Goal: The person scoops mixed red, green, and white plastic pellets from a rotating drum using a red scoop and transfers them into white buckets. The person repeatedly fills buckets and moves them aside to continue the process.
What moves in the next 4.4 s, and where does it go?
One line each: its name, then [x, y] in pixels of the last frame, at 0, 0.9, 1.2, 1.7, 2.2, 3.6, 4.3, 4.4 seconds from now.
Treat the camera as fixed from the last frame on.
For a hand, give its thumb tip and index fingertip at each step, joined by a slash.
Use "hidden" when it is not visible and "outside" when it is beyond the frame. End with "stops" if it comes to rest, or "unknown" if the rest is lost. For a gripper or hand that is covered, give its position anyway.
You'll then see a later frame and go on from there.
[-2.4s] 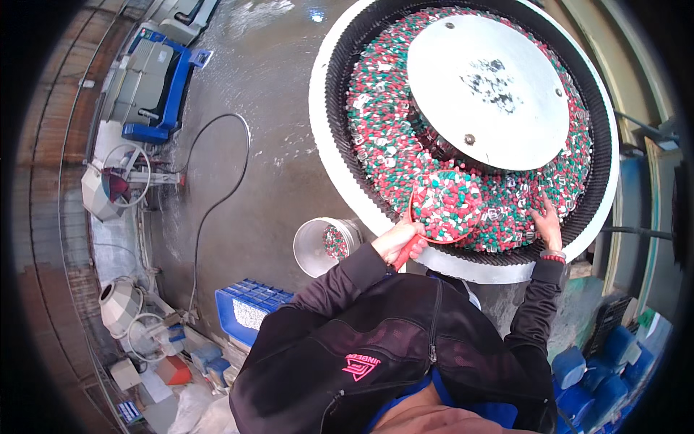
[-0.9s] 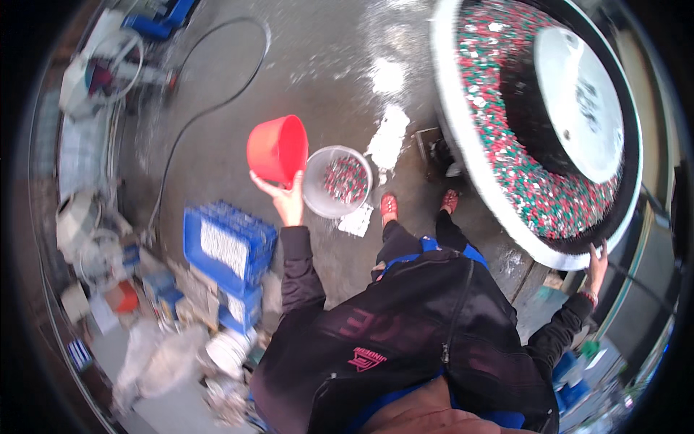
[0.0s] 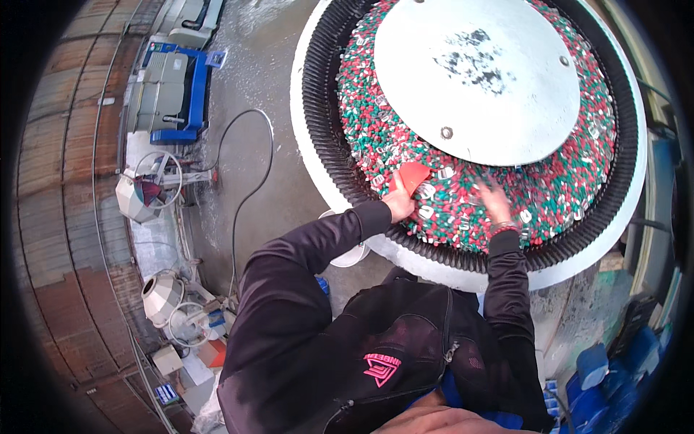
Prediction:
red plastic scoop: [411, 179] [354, 226] [272, 252] [284, 255] [253, 214] [442, 215] [263, 266] [263, 268]
left hand: [409, 201]/[388, 171] [344, 260]/[343, 259] [275, 280]/[278, 277] [297, 276]/[280, 260] [260, 232]/[234, 229] [420, 238]/[424, 212] [271, 288]/[272, 280] [269, 289]/[270, 282]
right hand: [478, 178]/[490, 176] [536, 207]/[551, 183] [513, 200]/[526, 177] [526, 228]/[537, 203] [551, 249]/[566, 230] [530, 209]/[549, 175] [509, 198]/[523, 172] [506, 199]/[519, 172]

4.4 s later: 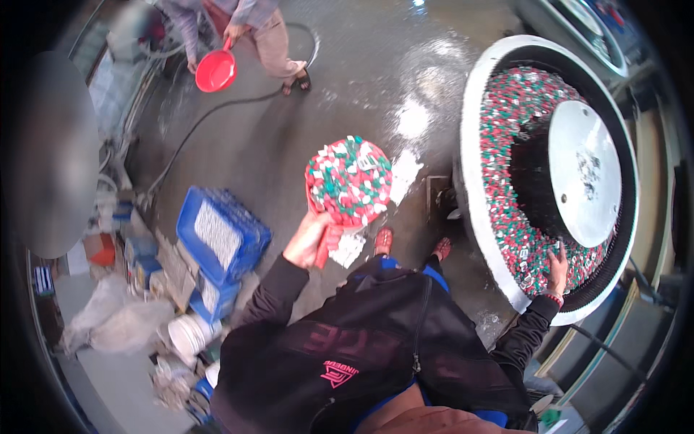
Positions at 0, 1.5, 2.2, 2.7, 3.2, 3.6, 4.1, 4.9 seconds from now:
red plastic scoop: [348, 184] [518, 90] [517, 241] [541, 243] [421, 181] [321, 175] [304, 153] [499, 150]
left hand: [341, 218]/[342, 208] [505, 93]/[523, 79] [512, 242]/[503, 230] [526, 253]/[522, 238] [397, 213]/[398, 202] [311, 204]/[293, 172] [315, 183]/[288, 163] [485, 161]/[498, 132]
right hand: [551, 251]/[562, 240] [568, 253]/[571, 251] [550, 241]/[541, 239] [571, 272]/[577, 263] [570, 262]/[574, 252] [565, 285]/[575, 267] [588, 300]/[592, 293] [538, 241]/[541, 243]

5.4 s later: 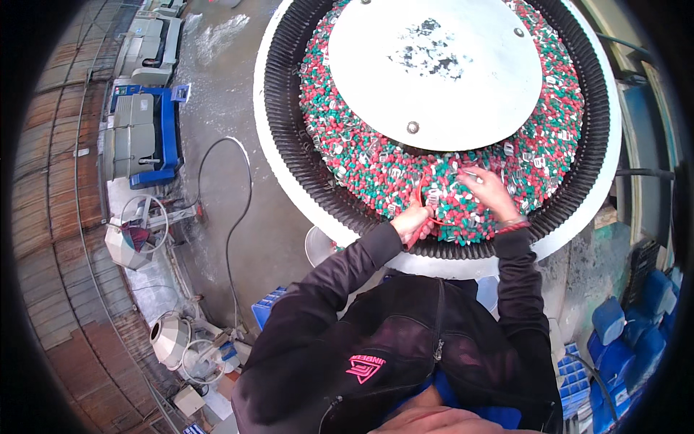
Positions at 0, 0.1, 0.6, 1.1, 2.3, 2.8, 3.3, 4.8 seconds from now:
red plastic scoop: [447, 202] [447, 198] [363, 235] [261, 285] [312, 88] [388, 178] [430, 200] [269, 276]
left hand: [432, 213]/[431, 210] [429, 218]/[428, 216] [351, 269]/[353, 262] [270, 306]/[265, 296] [305, 106]/[299, 78] [393, 201]/[372, 181] [411, 227]/[411, 218] [288, 292]/[268, 285]
right hand: [465, 179]/[467, 173] [492, 185]/[496, 168] [530, 189]/[541, 163] [495, 198]/[503, 172] [525, 145]/[534, 131] [448, 165]/[462, 169] [509, 195]/[522, 156] [525, 209]/[545, 174]

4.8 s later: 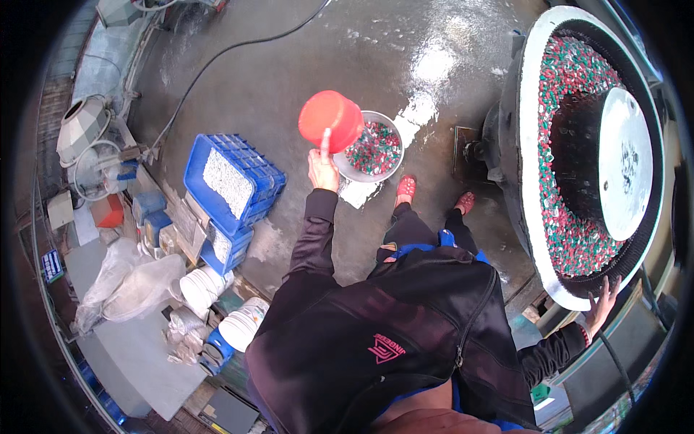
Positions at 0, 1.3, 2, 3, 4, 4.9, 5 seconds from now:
red plastic scoop: [331, 120] [546, 203] [575, 214] [341, 133] [562, 70] [559, 218] [567, 217]
left hand: [329, 158]/[323, 130] [543, 222]/[536, 212] [553, 226]/[552, 225] [330, 164]/[329, 135] [547, 68]/[569, 61] [550, 220]/[551, 217] [554, 221]/[555, 216]
right hand: [606, 280]/[617, 273] [566, 221]/[564, 218] [592, 270]/[599, 264] [603, 255]/[612, 249] [572, 220]/[580, 224] [584, 233]/[586, 224] [592, 250]/[599, 240]

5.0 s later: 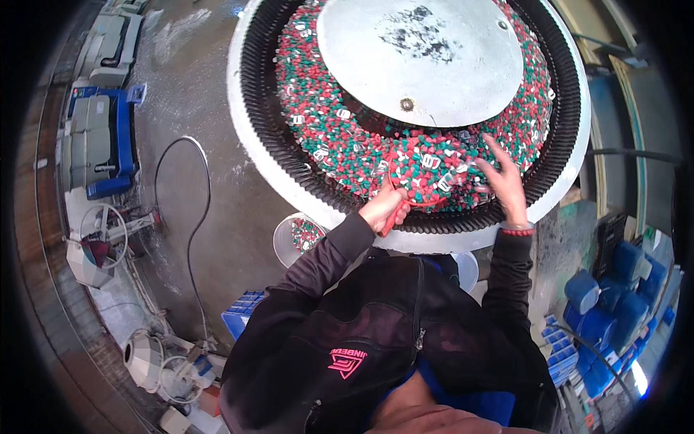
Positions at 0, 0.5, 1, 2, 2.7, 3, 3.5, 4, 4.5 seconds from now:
red plastic scoop: [421, 174] [326, 210] [232, 276] [225, 186] [344, 146] [396, 170] [412, 185] [268, 257] [249, 279]
left hand: [406, 198]/[406, 189] [321, 246]/[321, 242] [243, 299]/[239, 291] [228, 213]/[201, 207] [344, 172]/[323, 142] [405, 190]/[397, 190] [395, 215]/[396, 217] [274, 290]/[274, 291] [263, 296]/[236, 290]
right hand: [479, 165]/[484, 140] [490, 167]/[509, 140] [477, 171]/[495, 143] [520, 174]/[535, 155] [438, 142]/[443, 142] [425, 155]/[435, 148] [513, 168]/[523, 143] [482, 155]/[491, 129] [503, 162]/[514, 140]

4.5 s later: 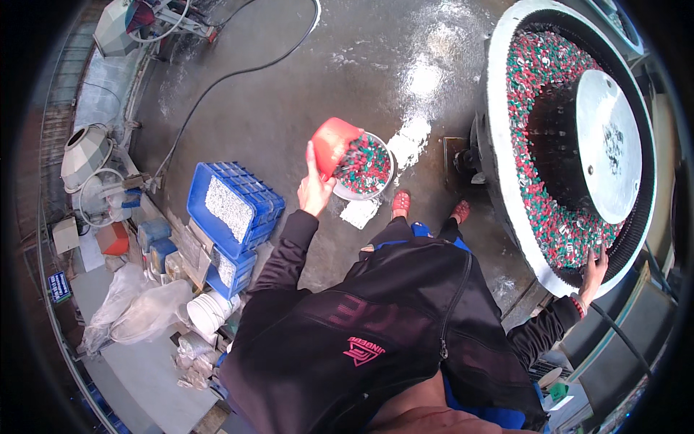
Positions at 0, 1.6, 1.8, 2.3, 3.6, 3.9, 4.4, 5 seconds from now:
red plastic scoop: [338, 148] [515, 176] [533, 206] [559, 209] [320, 157] [308, 140] [552, 75] [517, 156]
left hand: [330, 177]/[310, 145] [511, 193]/[501, 164] [530, 211]/[523, 199] [542, 214]/[542, 208] [320, 191]/[321, 162] [318, 174]/[296, 151] [520, 68]/[546, 45] [507, 171]/[512, 138]
right hand: [592, 248]/[601, 242] [550, 203]/[543, 206] [563, 206]/[555, 205] [586, 255]/[601, 246] [601, 255]/[614, 249] [601, 265]/[613, 260] [582, 239]/[591, 236] [541, 196]/[540, 200]

